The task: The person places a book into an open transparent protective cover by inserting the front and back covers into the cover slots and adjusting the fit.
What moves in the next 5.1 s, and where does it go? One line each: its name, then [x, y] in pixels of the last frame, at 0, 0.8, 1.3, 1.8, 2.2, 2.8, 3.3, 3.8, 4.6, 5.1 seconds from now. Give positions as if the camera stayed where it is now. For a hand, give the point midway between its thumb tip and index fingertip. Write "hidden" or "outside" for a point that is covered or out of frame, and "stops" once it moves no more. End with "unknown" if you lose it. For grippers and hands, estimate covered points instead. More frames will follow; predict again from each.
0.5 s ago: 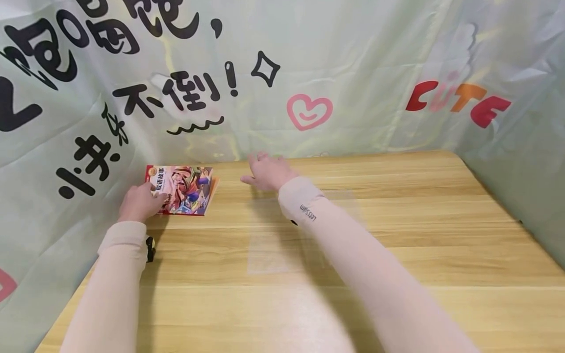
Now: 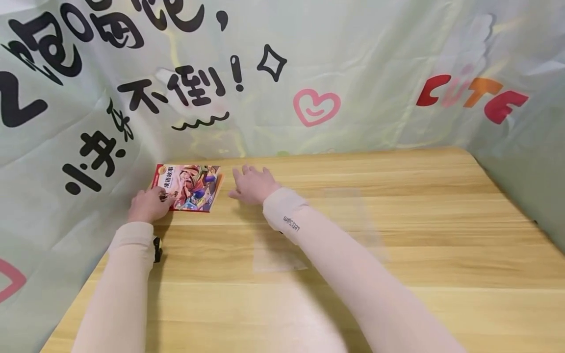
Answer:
colorful illustrated storybook: [185, 187] [192, 192] [194, 199] [196, 201] [197, 206] [201, 214] [196, 225] [198, 225] stops
left hand: [172, 196] [176, 200] [179, 204] [181, 205] [182, 209] [183, 216] [185, 222] [172, 223] stops
right hand: [234, 181] [221, 205] [223, 212] [223, 216] [223, 222] [225, 233] [221, 237] [232, 221] [226, 219] [225, 220]

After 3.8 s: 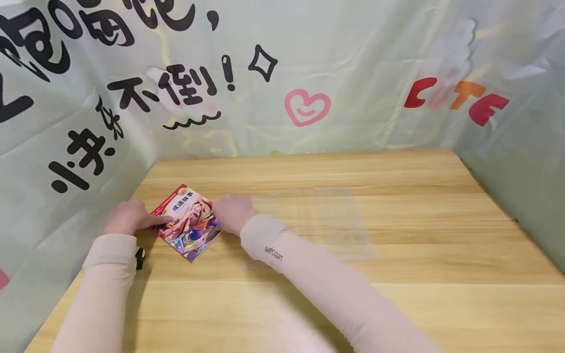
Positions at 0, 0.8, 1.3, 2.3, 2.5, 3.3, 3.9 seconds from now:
colorful illustrated storybook: [186, 222] [187, 223] [186, 225] [184, 216] [184, 215] [180, 204] [180, 197]
left hand: [162, 222] [161, 223] [160, 222] [158, 206] [156, 203] [148, 186] [141, 179]

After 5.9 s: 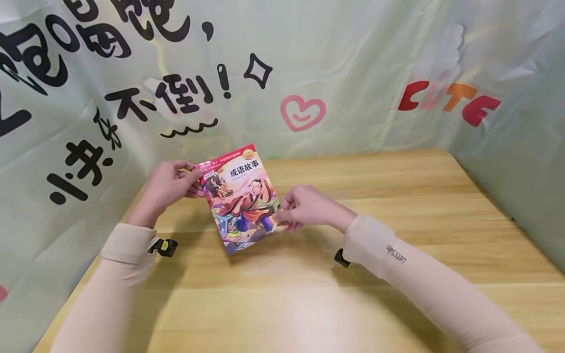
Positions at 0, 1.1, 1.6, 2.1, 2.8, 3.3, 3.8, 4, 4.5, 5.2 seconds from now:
colorful illustrated storybook: [242, 199] [304, 206] [332, 213] [334, 222] [334, 225] [333, 226] [334, 225] [335, 223] stops
left hand: [206, 172] [271, 173] [299, 182] [303, 194] [303, 199] [308, 205] [311, 201] [313, 199] [301, 194] [281, 228]
right hand: [286, 220] [347, 231] [375, 238] [377, 245] [374, 248] [375, 250] [374, 251] [374, 250] [372, 232] [364, 216]

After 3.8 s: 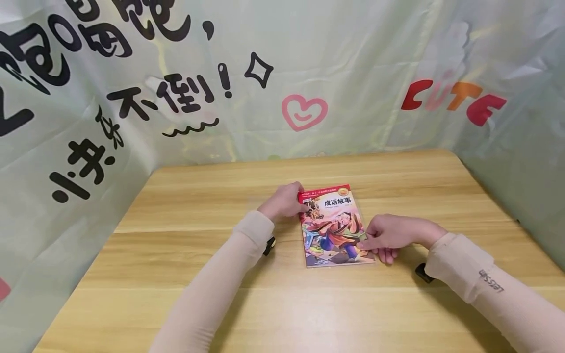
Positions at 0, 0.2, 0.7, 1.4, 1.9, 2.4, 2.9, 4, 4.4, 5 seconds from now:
transparent plastic book cover: [286, 241] [286, 241] [286, 241] [286, 241] [288, 229] [286, 230] [286, 230] [279, 228] [273, 226] [268, 226]
left hand: [311, 201] [313, 199] [301, 194] [281, 228] [276, 224] [278, 222] [284, 217] stops
right hand: [375, 252] [374, 252] [373, 233] [364, 217] [361, 212] [352, 198] [326, 185] [305, 210] [305, 210] [298, 218]

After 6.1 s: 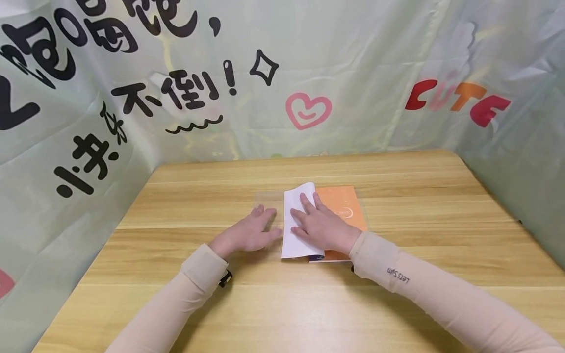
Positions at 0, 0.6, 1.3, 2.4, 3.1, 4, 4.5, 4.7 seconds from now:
transparent plastic book cover: hidden [274, 224] [273, 227] [267, 229] stops
right hand: [297, 220] [295, 220] [292, 221] [289, 212] [310, 213] [308, 214] stops

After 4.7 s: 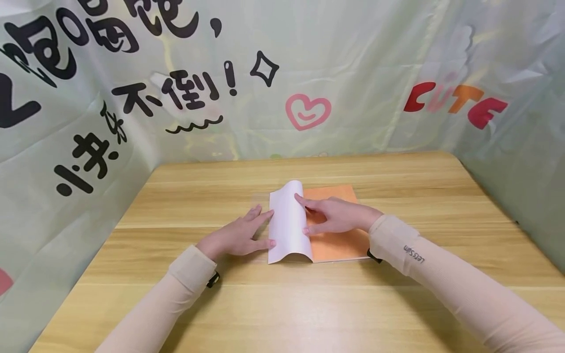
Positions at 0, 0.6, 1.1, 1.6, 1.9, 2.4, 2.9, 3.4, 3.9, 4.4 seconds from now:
colorful illustrated storybook: [314, 224] [314, 224] [314, 224] [313, 224] [313, 224] [312, 224] [309, 224] [308, 224] [305, 224] [302, 225]
transparent plastic book cover: [262, 229] [261, 201] [259, 200] [259, 201] [258, 201] [256, 201] hidden hidden hidden hidden
right hand: [305, 215] [303, 217] [301, 217] [299, 218] [298, 218] [297, 218] [291, 220] [302, 220] [299, 223] [295, 226]

